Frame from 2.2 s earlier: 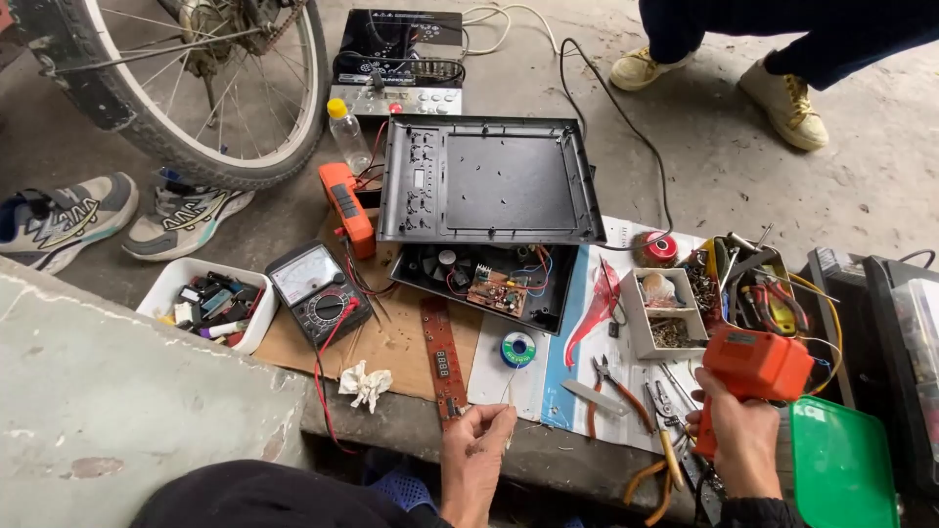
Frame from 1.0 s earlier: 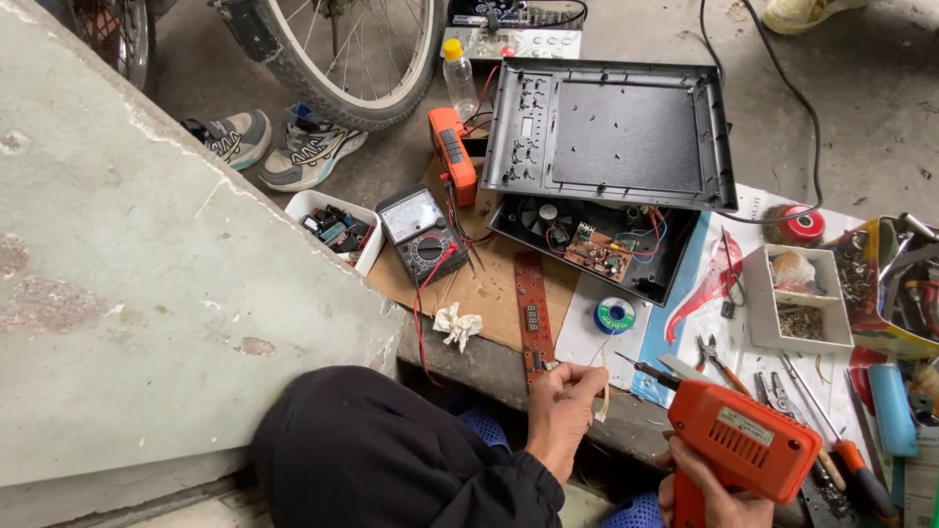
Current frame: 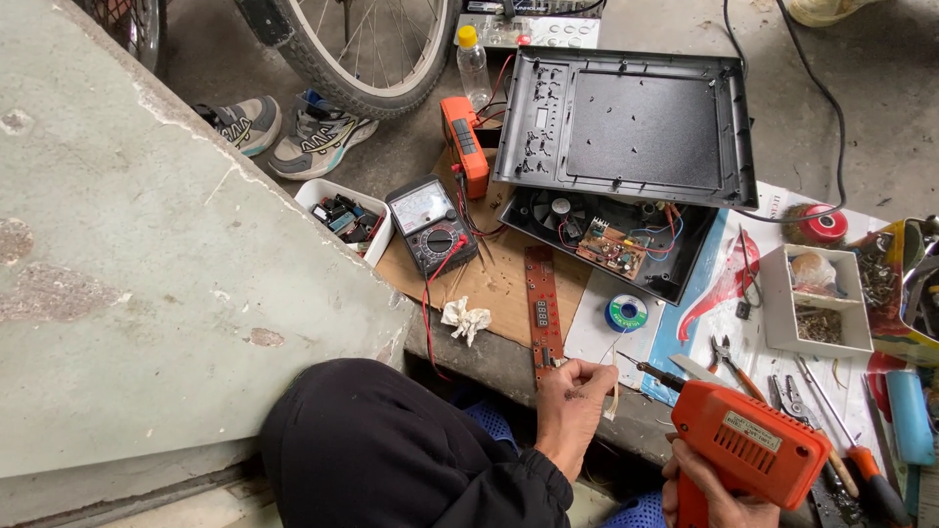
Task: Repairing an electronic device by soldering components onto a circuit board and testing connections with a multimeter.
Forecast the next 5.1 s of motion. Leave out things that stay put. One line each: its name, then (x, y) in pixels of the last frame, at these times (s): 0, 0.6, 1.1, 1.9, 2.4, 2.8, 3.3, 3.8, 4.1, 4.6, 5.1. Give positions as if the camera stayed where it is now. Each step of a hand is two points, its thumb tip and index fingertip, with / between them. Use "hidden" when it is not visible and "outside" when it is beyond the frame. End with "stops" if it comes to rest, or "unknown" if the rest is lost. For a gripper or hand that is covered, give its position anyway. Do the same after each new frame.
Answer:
orange soldering gun: (742, 441) (742, 443) (743, 443) (744, 443) (749, 445) (746, 443) (746, 444) (747, 446) (750, 445) (784, 458) (777, 471)
right hand: (681, 442)/(683, 436) (680, 440)/(682, 439) (682, 441)/(682, 436) (681, 440)/(682, 441) (688, 440)/(688, 437) (683, 442)/(682, 440) (683, 442)/(682, 441) (685, 444)/(683, 440) (685, 441)/(686, 437) (719, 449)/(711, 472) (712, 460)/(704, 481)

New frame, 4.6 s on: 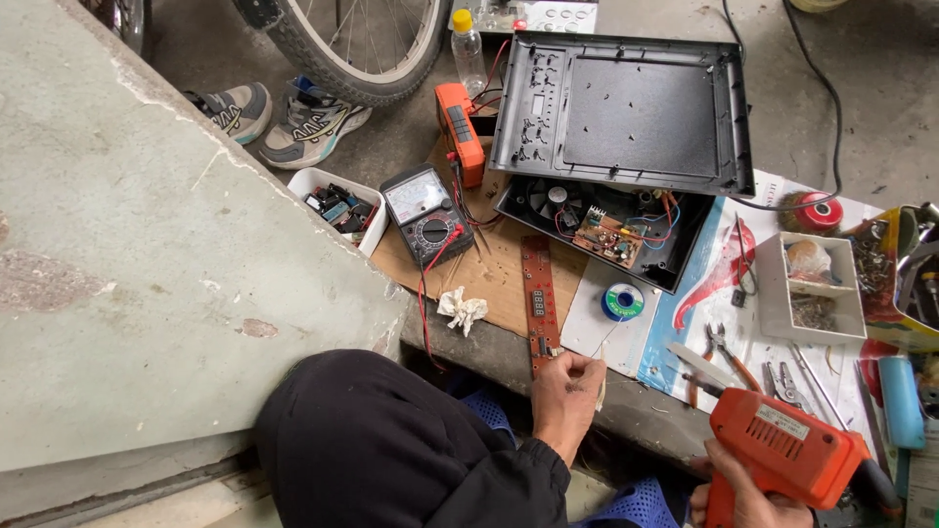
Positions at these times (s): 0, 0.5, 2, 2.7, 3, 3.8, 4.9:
orange soldering gun: (775, 444) (767, 457) (770, 447) (767, 445) (787, 451) (755, 444) (748, 439)
short white ribbon cable: (602, 390) (616, 401) (611, 366) (608, 366) (607, 380) (617, 387) (619, 390)
left hand: (598, 366)/(599, 376) (615, 374)/(610, 384) (600, 343)/(601, 350) (596, 341)/(597, 348) (603, 351)/(604, 361) (617, 359)/(616, 362) (616, 370)/(615, 374)
right hand: (711, 436)/(703, 459) (704, 446)/(696, 467) (713, 438)/(694, 436) (709, 438)/(690, 437) (727, 437)/(710, 440) (692, 440)/(689, 432) (685, 436)/(685, 433)

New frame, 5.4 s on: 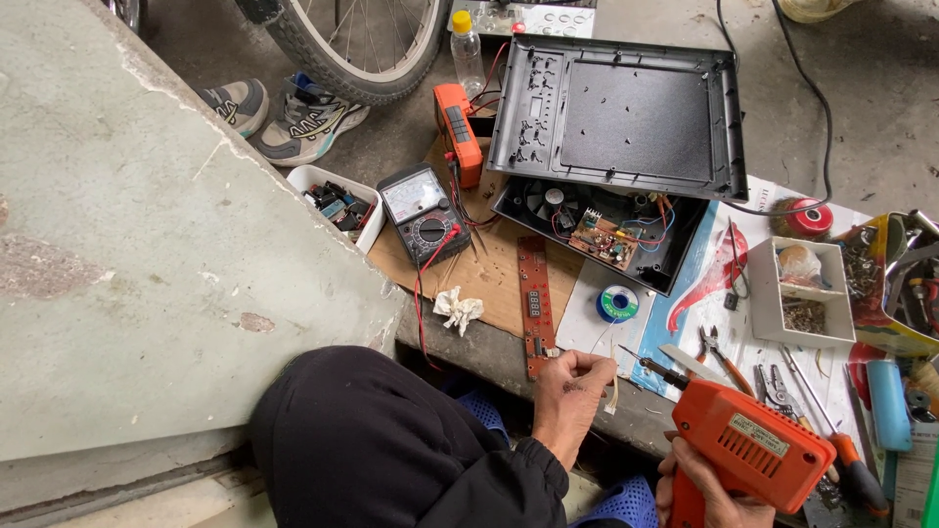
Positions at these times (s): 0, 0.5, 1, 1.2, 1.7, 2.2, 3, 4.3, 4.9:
orange soldering gun: (744, 443) (741, 440) (742, 441) (740, 440) (741, 440) (750, 446) (744, 445) (746, 447) (769, 448)
right hand: (682, 439)/(677, 435) (679, 438)/(678, 438) (679, 438)/(678, 441) (679, 437)/(677, 443) (679, 438)/(677, 439) (684, 438)/(680, 435) (682, 440)/(680, 439) (681, 439)/(678, 442) (703, 435)/(701, 434)

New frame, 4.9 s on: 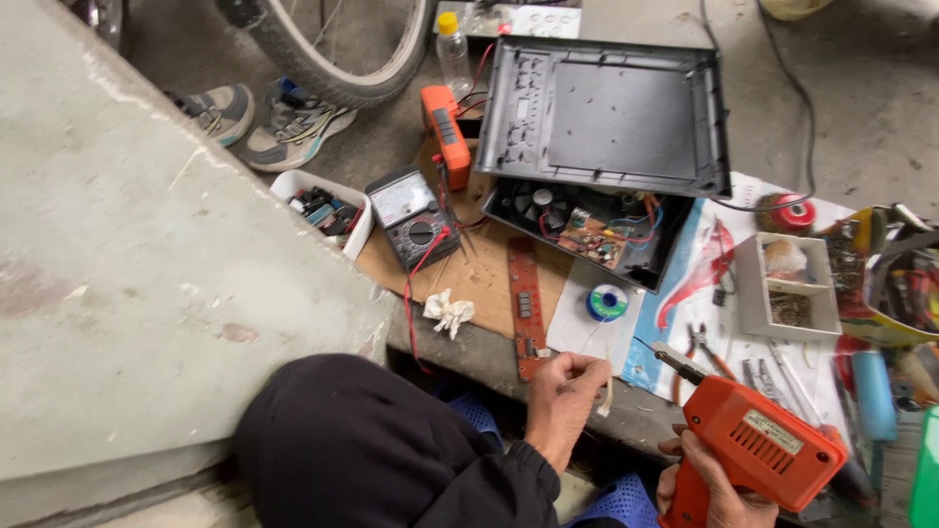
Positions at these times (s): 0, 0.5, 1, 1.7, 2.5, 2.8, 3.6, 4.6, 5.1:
orange soldering gun: (753, 440) (891, 364) (890, 441) (753, 433) stops
short white ribbon cable: (607, 395) (612, 403) (622, 411) (615, 402) stops
left hand: (607, 367)/(604, 374) (615, 374)/(612, 383) (625, 378)/(622, 390) (618, 377)/(614, 383) stops
right hand: (689, 430)/(687, 428) (817, 359)/(827, 365) (817, 409)/(799, 427) (695, 428)/(685, 431) (693, 432)/(688, 432) stops

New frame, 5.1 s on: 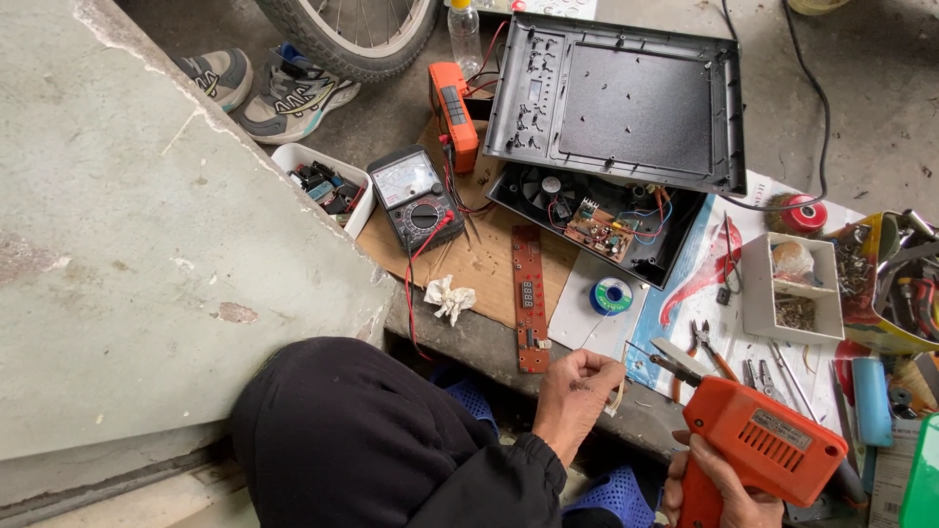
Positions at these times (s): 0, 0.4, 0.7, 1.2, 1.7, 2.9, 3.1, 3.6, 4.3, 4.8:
orange soldering gun: (756, 440) (757, 440) (755, 440) (756, 440) (756, 439) (759, 441) (760, 441) (758, 440) (772, 442) (923, 410)
right hand: (697, 435)/(685, 433) (697, 435)/(686, 434) (696, 435)/(684, 434) (696, 434)/(683, 434) (697, 433)/(685, 432) (700, 434)/(686, 433) (698, 435)/(685, 434) (698, 435)/(685, 434) (713, 431)/(698, 430) (840, 392)/(831, 406)

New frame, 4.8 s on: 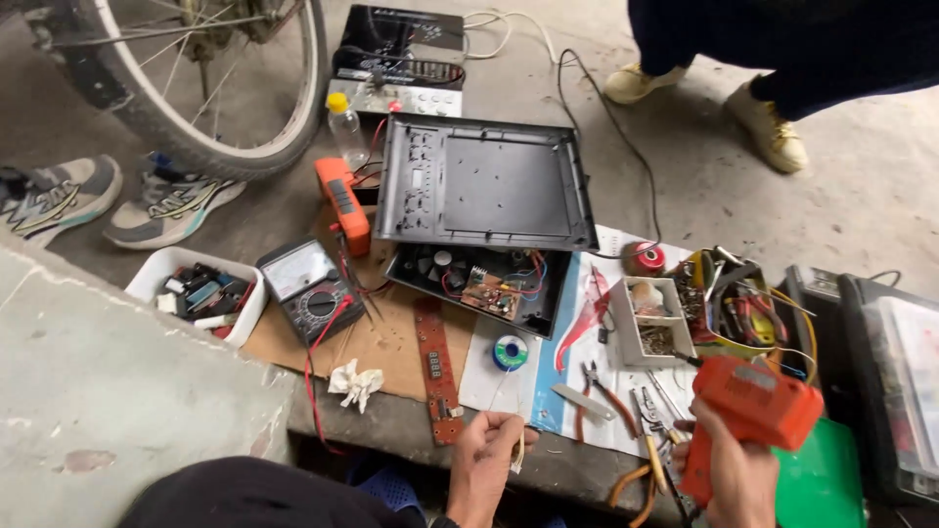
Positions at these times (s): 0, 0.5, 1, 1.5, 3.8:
orange soldering gun: (751, 406) (736, 374) (726, 464) (653, 443) hidden
short white ribbon cable: (519, 452) (527, 418) (521, 406) (567, 450) (509, 438)
left hand: (519, 417)/(523, 427) (524, 412)/(522, 411) (518, 409)/(511, 388) (561, 455)/(554, 435) (532, 433)/(536, 441)
right hand: (695, 404)/(693, 417) (695, 383)/(699, 380) (671, 455)/(649, 473) (592, 452)/(592, 440) unknown

